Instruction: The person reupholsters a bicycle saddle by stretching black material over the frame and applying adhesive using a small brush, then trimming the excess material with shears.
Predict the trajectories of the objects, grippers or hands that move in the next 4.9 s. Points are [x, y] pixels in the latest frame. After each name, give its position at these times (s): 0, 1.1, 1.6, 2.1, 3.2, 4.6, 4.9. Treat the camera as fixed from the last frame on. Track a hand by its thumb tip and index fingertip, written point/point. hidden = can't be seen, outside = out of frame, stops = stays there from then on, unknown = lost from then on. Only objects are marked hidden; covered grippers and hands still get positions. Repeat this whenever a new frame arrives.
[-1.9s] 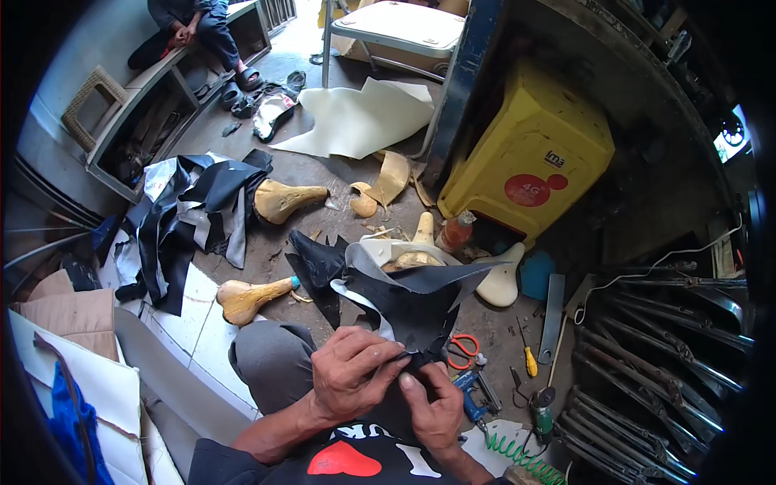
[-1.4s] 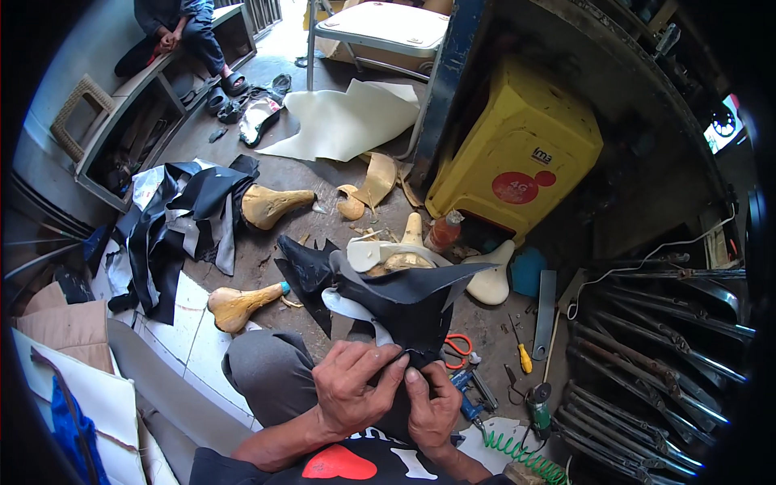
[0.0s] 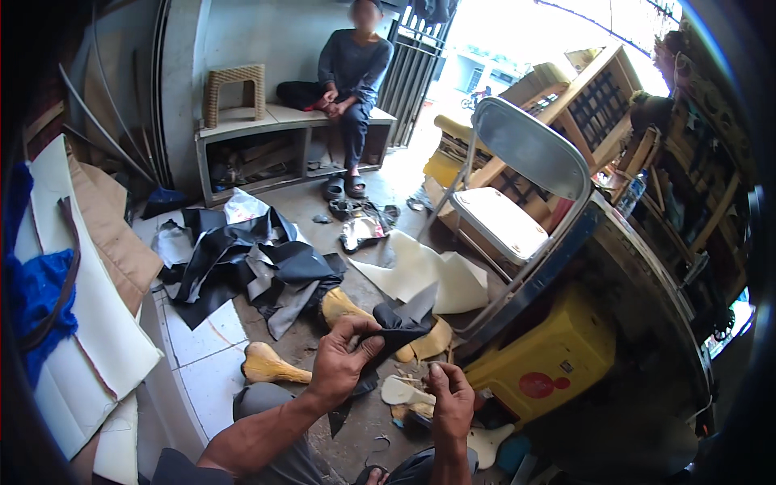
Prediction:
bicycle saddle with loose black cover: [394, 330] [395, 345] [419, 383] [421, 397] [405, 396] [405, 408] [403, 413]
left hand: [381, 341]/[379, 331] [385, 318]/[374, 301] [405, 361]/[395, 356] [423, 388]/[411, 378] [398, 356]/[390, 352] [402, 364]/[407, 371] [397, 370]/[401, 381]
right hand: [433, 367]/[431, 361] [399, 358]/[409, 344] [442, 356]/[442, 344] [449, 351]/[443, 352] [421, 366]/[427, 360] [432, 353]/[426, 355] [428, 362]/[424, 358]

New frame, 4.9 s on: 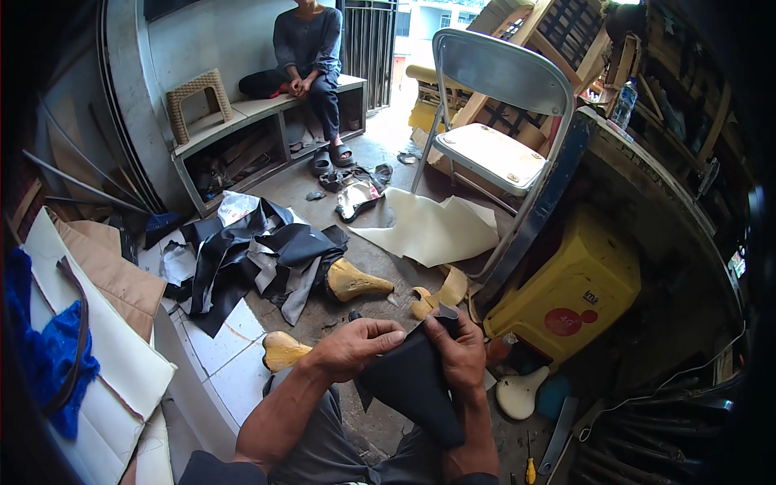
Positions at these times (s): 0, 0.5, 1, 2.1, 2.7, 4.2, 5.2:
bicycle saddle with loose black cover: [413, 378] [406, 376] [408, 378] [404, 377] [415, 311] [406, 260] [413, 323]
orange-handled shears: hidden hidden hidden hidden hidden [477, 441] [426, 366]
left hand: [399, 333]/[406, 344] [393, 328]/[396, 342] [405, 350]/[406, 336] [374, 347]/[382, 337] [376, 331]/[365, 311] [383, 277]/[388, 268] [408, 344]/[407, 333]
right hand: [430, 319]/[426, 316] [418, 325]/[418, 319] [415, 329]/[420, 324] [393, 376]/[395, 357] [421, 348]/[426, 335] [447, 445]/[458, 431] [426, 375]/[426, 366]

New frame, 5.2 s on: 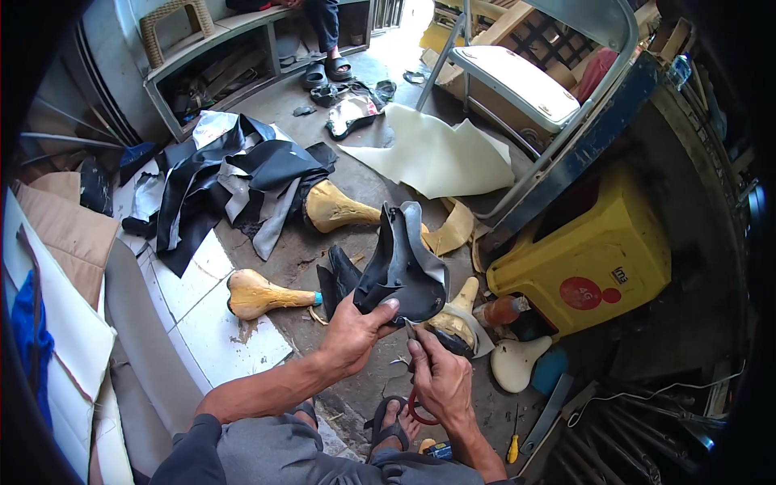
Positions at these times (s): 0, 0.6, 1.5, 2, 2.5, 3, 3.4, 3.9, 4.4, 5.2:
bicycle saddle with loose black cover: [403, 273] [402, 273] [400, 280] [420, 302] [398, 290] [407, 308] [391, 348] [377, 371] [390, 379] [391, 394]
orange-handled shears: [416, 370] [408, 376] [418, 360] [413, 389] [440, 362] [413, 340] stops
left hand: [394, 301]/[394, 284] [392, 307]/[396, 295] [395, 311]/[400, 298] [407, 324]/[414, 312] [383, 310]/[393, 304] [401, 325]/[379, 279] [405, 351]/[403, 327] [400, 343]/[399, 322] [406, 353]/[405, 343] [414, 356]/[404, 345]
right hand: [414, 346]/[415, 331] [407, 346]/[405, 337] [407, 344]/[413, 340] [416, 344]/[414, 360] [436, 359]/[460, 340] [435, 345]/[438, 328] [428, 345]/[436, 324] [409, 366]/[406, 355] [427, 355]/[435, 348] [422, 355]/[432, 341]

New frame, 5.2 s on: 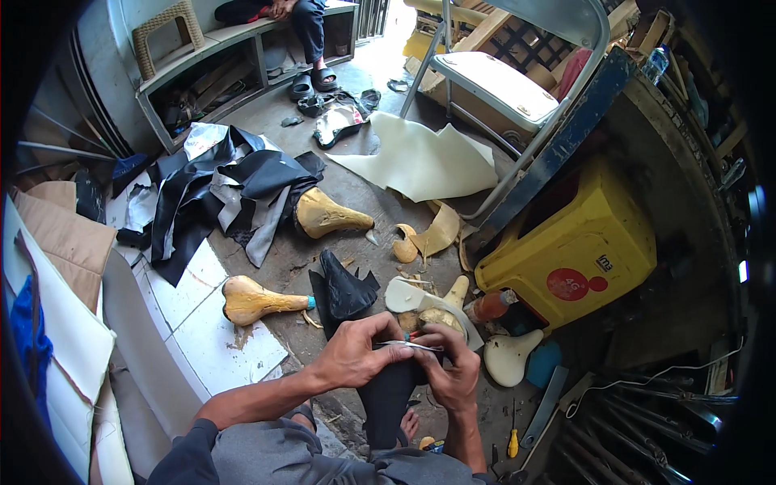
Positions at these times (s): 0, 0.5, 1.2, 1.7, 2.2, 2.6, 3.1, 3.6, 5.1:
bicycle saddle with loose black cover: [388, 388] [393, 390] [391, 402] [393, 406] [398, 409] [400, 410] [391, 359] [391, 368] [408, 338]
left hand: [409, 348]/[398, 340] [410, 370]/[400, 353] [398, 364]/[391, 373] [396, 363]/[396, 374] [406, 391]/[412, 369] [408, 388]/[409, 374] [393, 391]/[402, 386] [390, 395]/[398, 389] [392, 347]/[394, 333]
right hand: [417, 349]/[425, 334] [416, 364]/[425, 351] [415, 356]/[415, 355] [416, 356]/[409, 360] [412, 354]/[403, 363] [415, 361]/[411, 368] [420, 393]/[425, 385] [422, 409]/[429, 398] [461, 435]/[471, 432]

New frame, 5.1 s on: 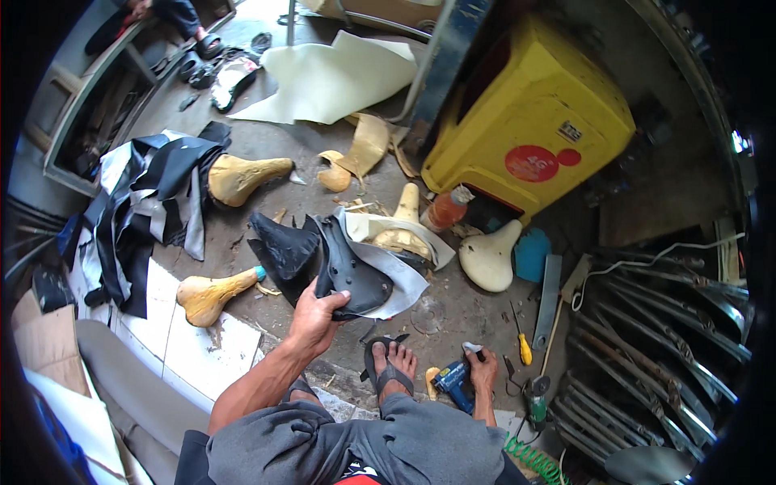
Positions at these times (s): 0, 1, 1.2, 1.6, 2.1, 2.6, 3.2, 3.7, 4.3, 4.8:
bicycle saddle with loose black cover: [361, 276] [348, 271] [345, 270] [344, 269] [341, 266] [338, 264] [334, 262] [341, 263] [346, 265] [355, 262]
small white glue bottle: [473, 349] [395, 289] [395, 289] [393, 296] [379, 309] [369, 316] [439, 310] [446, 325] stops
left hand: [347, 293]/[345, 275] [338, 293]/[332, 278] [338, 294]/[330, 278] [333, 290]/[327, 275] [330, 287]/[324, 274] [331, 287]/[322, 271] [327, 287]/[319, 268] [336, 286]/[323, 266] [343, 286]/[331, 273] [349, 289]/[340, 268]
right hand: [467, 353]/[477, 346] [396, 297]/[404, 287] [395, 296]/[403, 287] [395, 303]/[403, 295] [384, 316]/[391, 307] [373, 323]/[378, 312] [441, 318]/[447, 309] [378, 301]/[379, 296] [373, 295]/[374, 292] [381, 293]/[383, 289]

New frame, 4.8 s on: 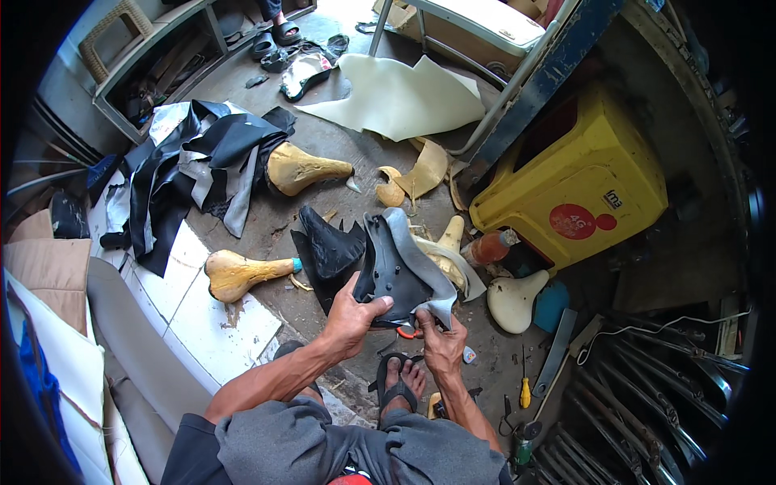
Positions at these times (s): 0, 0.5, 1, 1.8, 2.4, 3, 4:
bicycle saddle with loose black cover: [400, 276] [386, 268] [386, 271] [387, 275] [390, 276] [393, 277] [389, 270]
left hand: [390, 300]/[385, 279] [378, 292]/[366, 267] [383, 299]/[375, 274] [385, 303]/[378, 274] [379, 305]/[370, 277] [379, 310]/[371, 280] [392, 316]/[382, 314]
right hand: [417, 311]/[418, 308] [456, 300]/[435, 296] [426, 307]/[415, 300] [431, 300]/[419, 292] [426, 302]/[414, 297] [421, 305]/[417, 313] [417, 307]/[400, 303]

